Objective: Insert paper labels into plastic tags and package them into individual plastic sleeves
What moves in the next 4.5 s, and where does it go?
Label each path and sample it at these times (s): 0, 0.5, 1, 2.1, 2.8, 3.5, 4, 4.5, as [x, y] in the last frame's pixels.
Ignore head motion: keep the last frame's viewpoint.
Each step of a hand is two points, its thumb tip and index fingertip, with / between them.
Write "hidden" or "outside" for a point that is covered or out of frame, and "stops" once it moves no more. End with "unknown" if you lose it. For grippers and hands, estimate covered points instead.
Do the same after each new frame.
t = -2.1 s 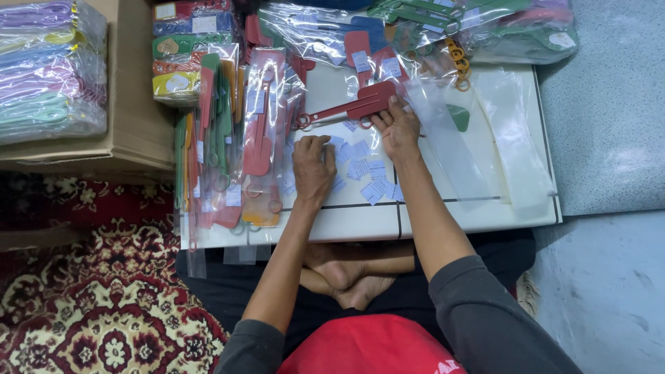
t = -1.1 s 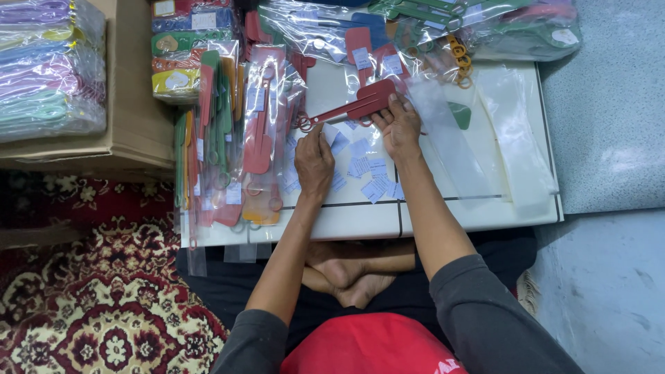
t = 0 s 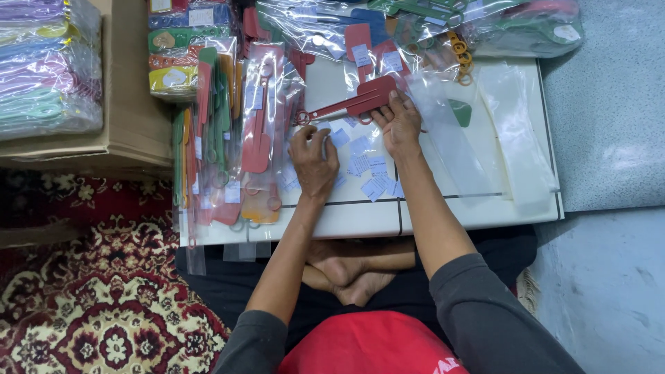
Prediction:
small paper label: hidden hidden hidden [332, 139] [334, 136] [362, 106] [368, 95] [374, 93]
left hand: [325, 139]/[328, 131] [348, 144]/[341, 137] [346, 143]/[334, 139] [331, 136]/[334, 130] [320, 137]/[326, 132] [358, 115]/[357, 105] [373, 105]/[372, 91] [367, 113]/[368, 97]

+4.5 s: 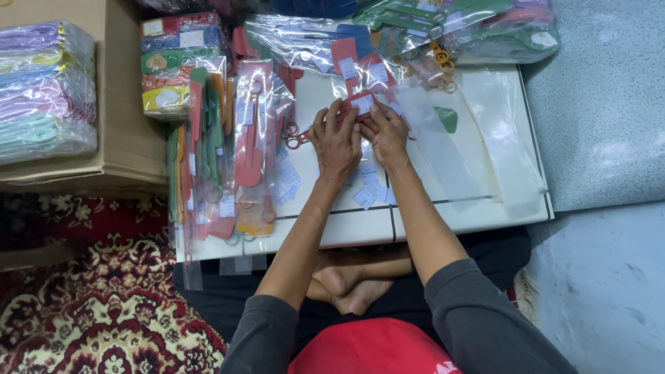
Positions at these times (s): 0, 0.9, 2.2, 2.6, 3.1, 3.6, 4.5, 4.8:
red plastic spatula tag: [335, 118] [343, 119] [359, 150] [354, 145] [356, 126] [365, 123] [371, 116] [375, 117]
small paper label: [362, 105] [372, 104] [373, 116] [361, 116] [374, 98] [390, 103] [382, 111] [384, 114]
clear plastic sleeve: [403, 87] [405, 86] [381, 97] [365, 99] [375, 99] [384, 107] [379, 113] [382, 115]
left hand: [356, 125]/[356, 109] [355, 129]/[363, 111] [362, 150]/[360, 147] [355, 137]/[346, 136] [336, 139]/[335, 137] [332, 143]/[335, 130] [330, 137]/[320, 131] [327, 138]/[322, 133]
right hand: [370, 103]/[373, 103] [367, 102]/[372, 110] [373, 99]/[363, 90] [370, 97]/[343, 101] [372, 103]/[346, 98] [374, 113]/[348, 104] [369, 117]/[362, 112] [354, 131]/[357, 120]

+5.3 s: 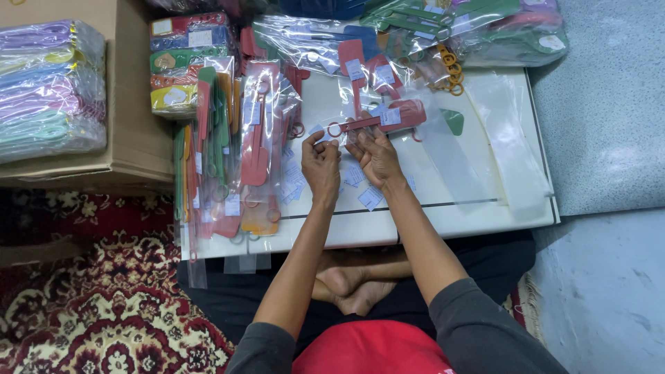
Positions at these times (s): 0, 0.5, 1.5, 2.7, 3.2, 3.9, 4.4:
red plastic spatula tag: [381, 119] [388, 117] [395, 112] [397, 105] [394, 105] [391, 97] [380, 62]
small paper label: [391, 116] [394, 115] [400, 112] [402, 103] [399, 104] [398, 93] [386, 58]
clear plastic sleeve: [387, 118] [388, 117] [393, 114] [394, 107] [391, 107] [389, 100] [377, 67]
left hand: [335, 142]/[324, 134] [336, 147]/[339, 134] [339, 157]/[344, 130] [342, 158]/[348, 136] [344, 146]/[343, 134] [351, 152]/[339, 144] [331, 151]/[335, 149]
right hand: [358, 132]/[362, 120] [356, 136]/[361, 128] [351, 137]/[353, 124] [359, 128]/[361, 125] [353, 130]/[357, 128] [359, 124]/[363, 118] [356, 110]/[388, 87]

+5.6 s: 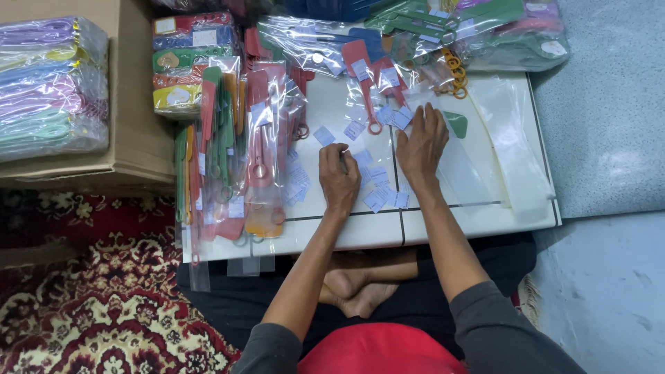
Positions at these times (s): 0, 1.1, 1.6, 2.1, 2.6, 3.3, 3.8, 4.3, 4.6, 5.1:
red spatula tag in labelled sleeve: [365, 86] [365, 86] [361, 88] [359, 88] [363, 83] [265, 116] [250, 142] stops
left hand: [344, 153]/[346, 149] [369, 156]/[365, 147] [361, 153]/[363, 147] [356, 154]/[361, 148] [350, 153]/[348, 139] [353, 161]/[358, 154] [354, 161]/[359, 152] [355, 160]/[359, 152] [359, 153]/[351, 135] [360, 152]/[349, 131]
right hand: [400, 134]/[418, 110] [376, 143]/[380, 134] [362, 130]/[382, 98] [358, 125]/[380, 90] [361, 113]/[379, 91] [263, 163]/[275, 128] [390, 116]/[398, 99] [423, 122]/[421, 114] [408, 123]/[408, 116] [370, 143]/[355, 136]

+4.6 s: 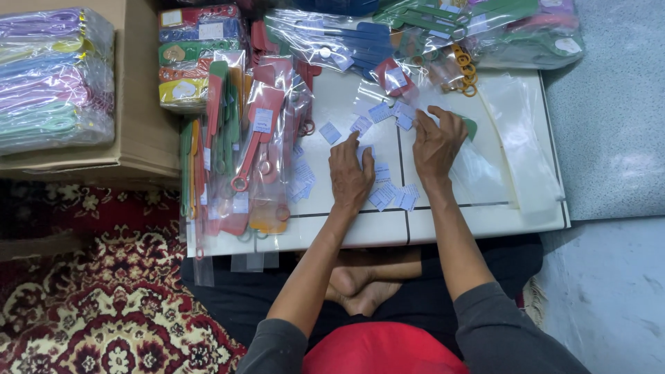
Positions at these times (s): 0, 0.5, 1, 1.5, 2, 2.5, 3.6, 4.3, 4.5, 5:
clear plastic sleeve: [459, 146] [459, 146] [459, 146] [414, 98] [433, 86] [419, 100] [391, 105] [423, 80] [422, 93] [434, 93]
left hand: [365, 150]/[358, 132] [366, 149]/[356, 128] [358, 148]/[342, 129] [351, 146]/[353, 140] [354, 148]/[358, 148] [350, 148]/[353, 140] [361, 145]/[352, 137] [362, 146]/[356, 141] [360, 147]/[355, 139] [353, 139]/[330, 131]
right hand: [416, 121]/[417, 114] [377, 140]/[362, 134] [374, 144]/[363, 141] [408, 118]/[425, 110] [433, 97]/[437, 88] [420, 107]/[419, 104] [382, 132]/[379, 126] [399, 105]/[411, 96] [394, 119]/[397, 113] [394, 120]/[396, 116]

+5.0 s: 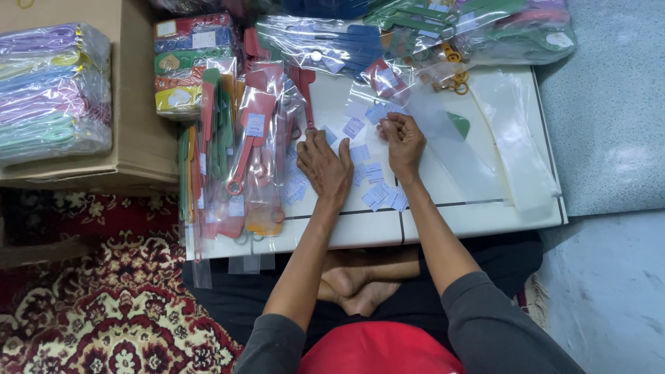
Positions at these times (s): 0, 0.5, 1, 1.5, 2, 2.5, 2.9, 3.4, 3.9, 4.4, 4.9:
red plastic spatula tag: [308, 102] [337, 113] [348, 118] [352, 119] [357, 120] [356, 128] [351, 126] [355, 126] [357, 127] stops
left hand: [346, 139]/[324, 133] [335, 149]/[336, 138] [327, 146]/[327, 140] [335, 141]/[332, 148] [339, 140]/[333, 149] [339, 143]/[341, 136] [345, 140]/[339, 134] [349, 141]/[341, 135] stops
right hand: [386, 120]/[389, 116] [396, 114]/[398, 108] [398, 109]/[394, 108] [413, 101]/[409, 97] [407, 104]/[413, 96] [400, 105]/[403, 98] [401, 103]/[405, 101] [403, 101]/[407, 101] [401, 101]/[405, 101] [396, 107]/[400, 100] [377, 119]/[381, 109]

